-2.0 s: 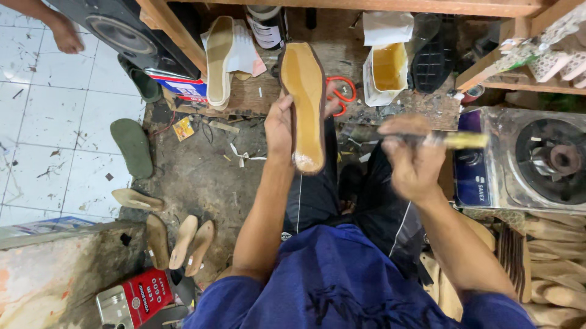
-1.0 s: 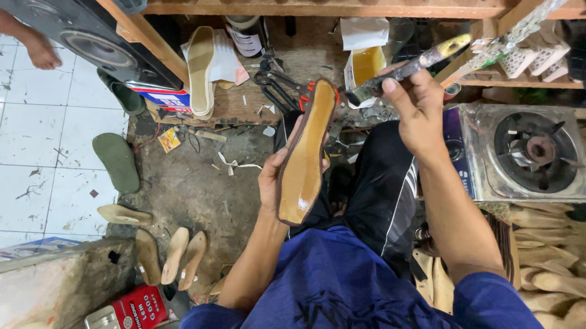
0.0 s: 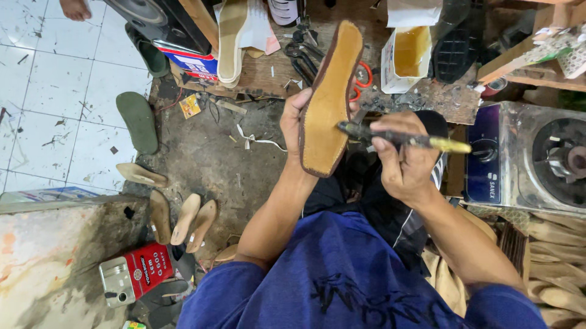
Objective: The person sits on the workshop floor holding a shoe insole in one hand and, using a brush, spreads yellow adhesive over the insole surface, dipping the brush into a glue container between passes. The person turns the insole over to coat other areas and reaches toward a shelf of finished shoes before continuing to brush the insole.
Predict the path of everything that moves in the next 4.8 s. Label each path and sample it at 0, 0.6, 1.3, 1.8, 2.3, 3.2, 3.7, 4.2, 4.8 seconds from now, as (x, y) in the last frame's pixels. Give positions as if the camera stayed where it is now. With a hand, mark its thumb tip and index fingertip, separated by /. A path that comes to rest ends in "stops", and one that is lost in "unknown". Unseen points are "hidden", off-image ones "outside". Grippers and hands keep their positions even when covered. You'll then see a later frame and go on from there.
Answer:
glue brush with yellow-tipped handle: (403, 139) (351, 232) (412, 106) (368, 219) (436, 107) (428, 153) (435, 151) (430, 147) (423, 148)
tan insole with brown edge: (331, 101) (305, 91) (352, 110) (336, 99) (370, 131) outside outside outside hidden
left hand: (307, 88)/(343, 72) (282, 85)/(304, 64) (330, 100)/(364, 90) (312, 85)/(343, 73) (345, 100)/(385, 101) outside outside outside (347, 88)/(357, 69)
right hand: (373, 143)/(374, 132) (330, 211)/(330, 202) (386, 97)/(390, 87) (336, 202)/(337, 188) (458, 108)/(420, 94) (437, 158)/(433, 146) (440, 157)/(438, 147) (441, 150)/(437, 139) (435, 153)/(432, 142)

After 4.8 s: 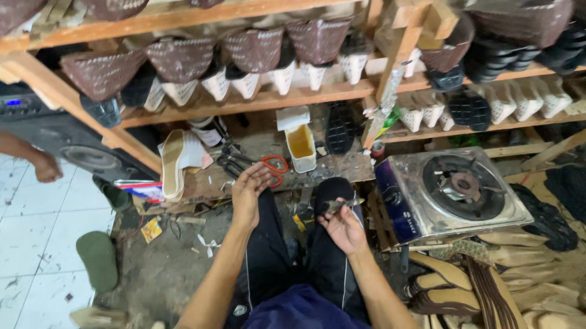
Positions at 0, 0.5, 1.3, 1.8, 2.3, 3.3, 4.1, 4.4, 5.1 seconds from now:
glue brush with yellow-tipped handle: (335, 207) (333, 187) (337, 186) (337, 193) (334, 197) (490, 300) (514, 290) (559, 317) (422, 273)
stack of tan, brown-edged insoles: (490, 292) (490, 292) (490, 292) (490, 292) (490, 292) (509, 307) (506, 307) (528, 293) (341, 235)
left hand: (259, 178)/(263, 163) (226, 205)/(224, 190) (257, 196)/(249, 181) (254, 202)/(248, 187) (250, 205)/(245, 189) (228, 204)/(222, 192) (216, 202)/(205, 189) (212, 204)/(200, 189) (318, 291)/(309, 251)
right hand: (345, 208)/(340, 200) (339, 190)/(334, 183) (344, 188)/(339, 181) (341, 197)/(337, 188) (335, 201)/(330, 192) (461, 296)/(507, 303) (477, 301)/(528, 289) (512, 312)/(575, 320) (359, 300)/(442, 262)

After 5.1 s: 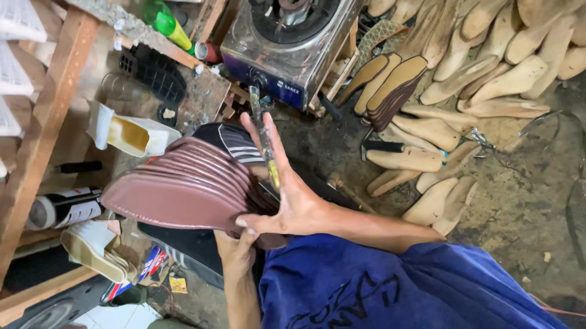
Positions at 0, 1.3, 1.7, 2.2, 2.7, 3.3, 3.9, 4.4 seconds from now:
glue brush with yellow-tipped handle: (266, 142) (313, 127) (275, 144) (245, 155) (250, 158) (268, 118) (155, 101) (135, 128)
stack of tan, brown-edged insoles: (188, 187) (283, 198) (258, 218) (130, 219) (118, 195) (116, 212) stops
tan insole with brown edge: hidden hidden hidden hidden hidden (166, 258) (180, 257) (178, 261)
left hand: (256, 225)/(231, 200) (300, 242)/(268, 192) (263, 243)/(248, 196) (130, 210)/(110, 213) (115, 198)/(100, 199) (147, 262)/(142, 232) (157, 262)/(155, 238) (156, 266)/(153, 248)
right hand: (240, 227)/(272, 110) (290, 173)/(321, 117) (261, 195)/(276, 112) (244, 181)/(235, 140) (250, 180)/(242, 143) (258, 126)/(253, 115) (153, 117)/(147, 108) (140, 135)/(138, 128)

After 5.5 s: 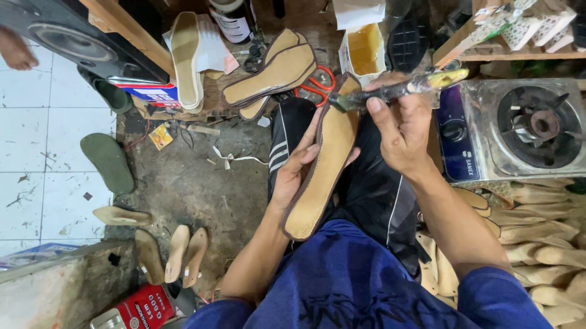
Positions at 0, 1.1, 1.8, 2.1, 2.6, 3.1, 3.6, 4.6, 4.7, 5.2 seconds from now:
glue brush with yellow-tipped handle: (398, 90) (333, 226) (425, 86) (380, 46) (388, 51) (362, 98) (318, 228) (347, 152) (326, 197) (306, 231)
tan insole with brown edge: (324, 157) (287, 133) (270, 130) (212, 195) (260, 183) (282, 176) (255, 154) (266, 145) (257, 148) (246, 154)
left hand: (314, 150)/(326, 106) (292, 113)/(283, 79) (259, 111)/(281, 89) (201, 170)/(230, 121) (250, 162)/(275, 133) (274, 152)/(304, 115) (265, 129)/(281, 96) (268, 125)/(293, 112) (266, 127)/(294, 105) (258, 134)/(279, 100)
right hand: (372, 98)/(369, 92) (323, 213)/(312, 198) (384, 97)/(385, 88) (374, 58)/(378, 49) (377, 71)/(386, 69) (341, 115)/(333, 107) (311, 225)/(297, 212) (326, 149)/(324, 142) (313, 190)/(308, 184) (303, 227)/(301, 215)

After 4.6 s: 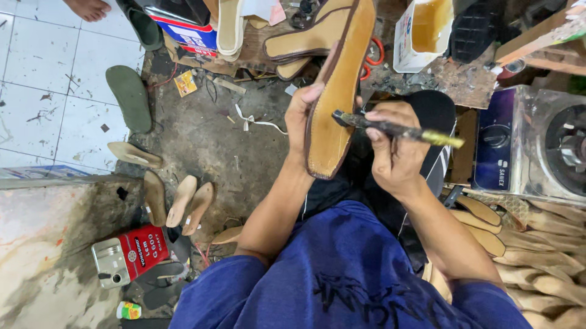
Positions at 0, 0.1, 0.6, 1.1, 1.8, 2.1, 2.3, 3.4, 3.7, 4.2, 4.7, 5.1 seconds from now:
glue brush with yellow-tipped handle: (396, 130) (360, 173) (330, 203) (482, 120) (502, 163) (492, 158) (489, 155) (471, 108) (465, 39) (455, 38) (503, 72) (456, 99)
tan insole with brown edge: (340, 90) (334, 89) (316, 95) (356, 175) (256, 117) (284, 85) (300, 86) stops
tan insole with brown edge: hidden hidden hidden hidden hidden hidden hidden (314, 74) (324, 148) (323, 155) (359, 149) (369, 146)
left hand: (312, 86)/(342, 78) (312, 86)/(346, 70) (302, 93)/(330, 61) (347, 166)/(369, 152) (273, 135)/(269, 129) (301, 110)/(297, 105) (308, 129)/(303, 122) (316, 81)/(308, 45) (316, 146)/(322, 107) (312, 134)/(326, 110) (354, 135)/(366, 98) (362, 127)/(384, 96)
right hand: (372, 123)/(373, 114) (348, 164)/(345, 156) (328, 199)/(329, 187) (482, 129)/(475, 100) (514, 167)/(496, 151) (503, 165)/(502, 158) (498, 162)/(495, 155) (465, 108)/(465, 101) (451, 45)/(459, 34) (452, 46)/(461, 42) (463, 80)/(462, 69) (427, 109)/(422, 100)

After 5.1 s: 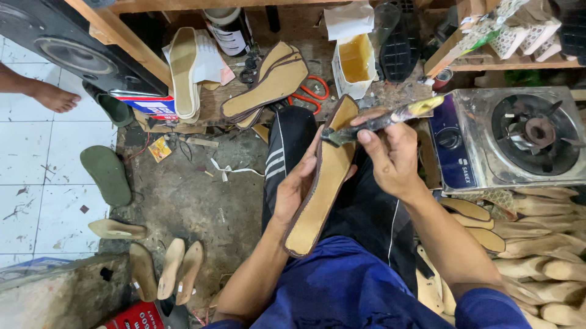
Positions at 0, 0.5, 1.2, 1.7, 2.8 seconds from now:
glue brush with yellow-tipped handle: (385, 119) (353, 178) (341, 236) (342, 205) (367, 61)
tan insole with brown edge: (323, 175) (311, 144) (306, 133) (296, 128) (259, 177)
left hand: (311, 161)/(327, 128) (302, 136)/(295, 97) (301, 120)/(297, 89) (286, 115)/(287, 85) (210, 168)/(257, 134)
right hand: (363, 132)/(357, 125) (333, 188)/(330, 179) (318, 217)/(316, 206) (328, 194)/(323, 187) (364, 71)/(374, 63)

